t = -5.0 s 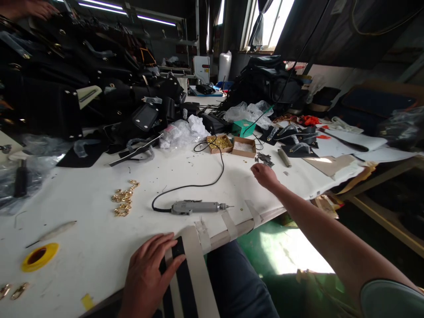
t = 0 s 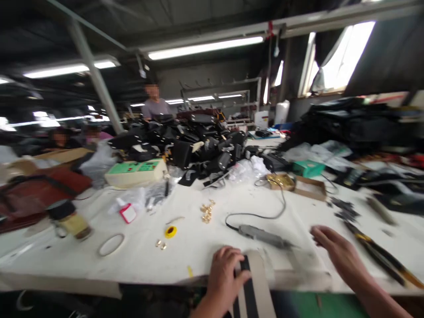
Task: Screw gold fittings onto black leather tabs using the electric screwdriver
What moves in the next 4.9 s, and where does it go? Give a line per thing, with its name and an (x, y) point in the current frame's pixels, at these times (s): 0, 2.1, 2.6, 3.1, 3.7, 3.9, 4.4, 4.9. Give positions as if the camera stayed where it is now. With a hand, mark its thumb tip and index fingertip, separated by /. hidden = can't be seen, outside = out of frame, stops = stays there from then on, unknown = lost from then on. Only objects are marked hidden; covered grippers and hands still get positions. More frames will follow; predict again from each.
black and beige leather panel with wrapped handle: (250, 290) (244, 272) (243, 270) (246, 283) (255, 313) (255, 315) (254, 314) (255, 310)

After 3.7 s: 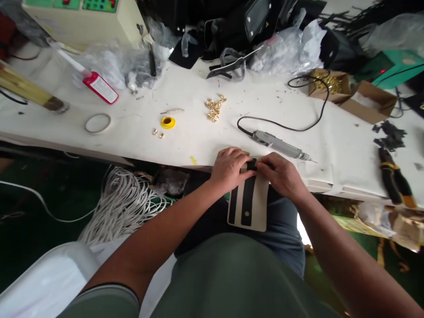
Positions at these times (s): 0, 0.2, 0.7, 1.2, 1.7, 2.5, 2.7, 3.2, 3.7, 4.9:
grey electric screwdriver: (280, 146) (280, 146) (280, 146) (280, 146) (274, 138) (315, 120) (291, 121) (317, 121) (320, 140) (306, 136)
right hand: (259, 164)/(258, 167) (256, 166)/(255, 169) (254, 167)/(255, 168) (255, 164)/(254, 168) (273, 145)/(278, 135) (273, 127)/(280, 143) (299, 121)/(268, 128) (360, 97)/(293, 116) (282, 137)/(288, 150) (260, 147)/(265, 155)

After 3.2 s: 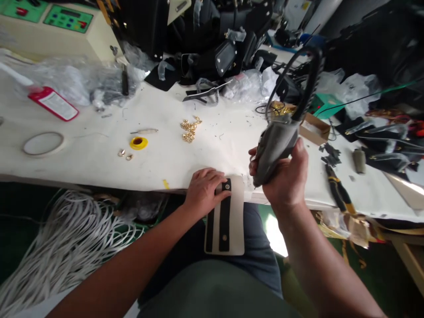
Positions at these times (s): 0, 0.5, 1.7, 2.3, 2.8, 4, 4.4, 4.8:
grey electric screwdriver: (273, 152) (275, 170) (266, 164) (264, 160) (262, 156) (249, 166) stops
right hand: (297, 138)/(255, 146) (245, 168)/(253, 177) (229, 174)/(235, 180) (229, 173)/(236, 179) (223, 169)/(231, 177) (287, 182)/(285, 180) (296, 188)/(290, 187) (264, 235)/(259, 234)

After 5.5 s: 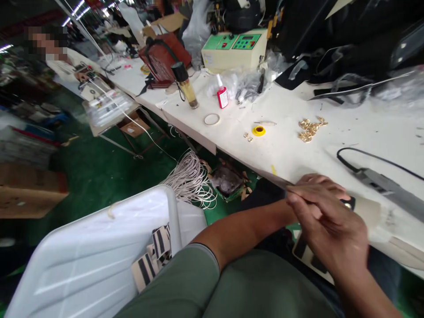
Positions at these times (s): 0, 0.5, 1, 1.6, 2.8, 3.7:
black and beige leather panel with wrapped handle: (325, 247) (333, 237) (344, 239) (357, 221) (364, 242) (341, 224)
left hand: (346, 211)/(346, 198) (353, 213)/(349, 200) (354, 227)/(334, 199) (348, 202)/(344, 213) (371, 215)/(354, 233) (331, 181)/(332, 183)

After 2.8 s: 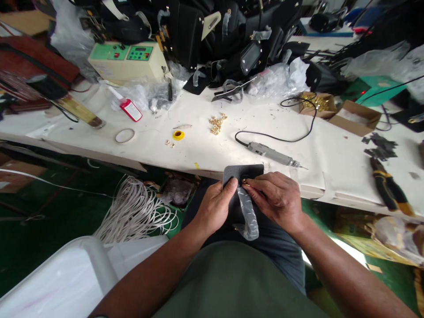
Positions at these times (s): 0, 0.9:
black and beige leather panel with wrapped handle: (244, 199) (240, 191)
left hand: (238, 179)/(241, 195) (226, 163)/(231, 164)
right hand: (249, 188)/(247, 185) (262, 204)/(256, 207)

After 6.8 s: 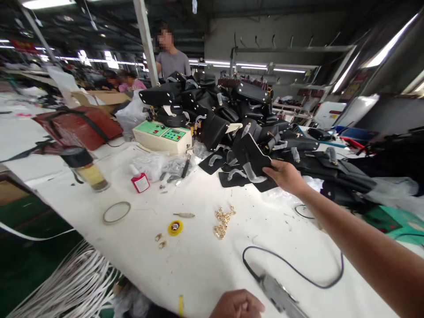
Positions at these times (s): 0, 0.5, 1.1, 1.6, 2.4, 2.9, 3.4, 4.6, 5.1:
black and beige leather panel with wrapped handle: (255, 163) outside outside outside outside outside outside outside outside
small gold fitting: (162, 245) (162, 245) (162, 245) (162, 245) (171, 246) outside outside outside outside
right hand: (264, 169)/(262, 172) outside outside (174, 282)/(178, 269) (173, 250)/(174, 248) outside outside outside outside

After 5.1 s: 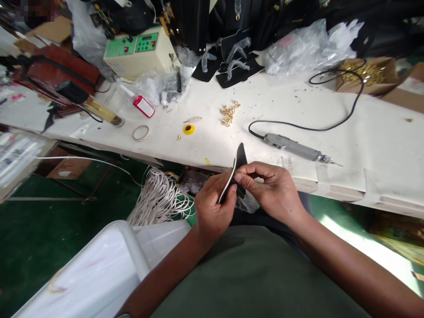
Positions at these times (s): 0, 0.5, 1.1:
black and beige leather panel with wrapped handle: (234, 175) (232, 173) (249, 191)
left hand: (232, 186)/(235, 173) (233, 184)/(235, 173) (254, 201)/(253, 174)
right hand: (235, 176)/(236, 180) (236, 180)/(234, 177) (257, 173)/(260, 189)

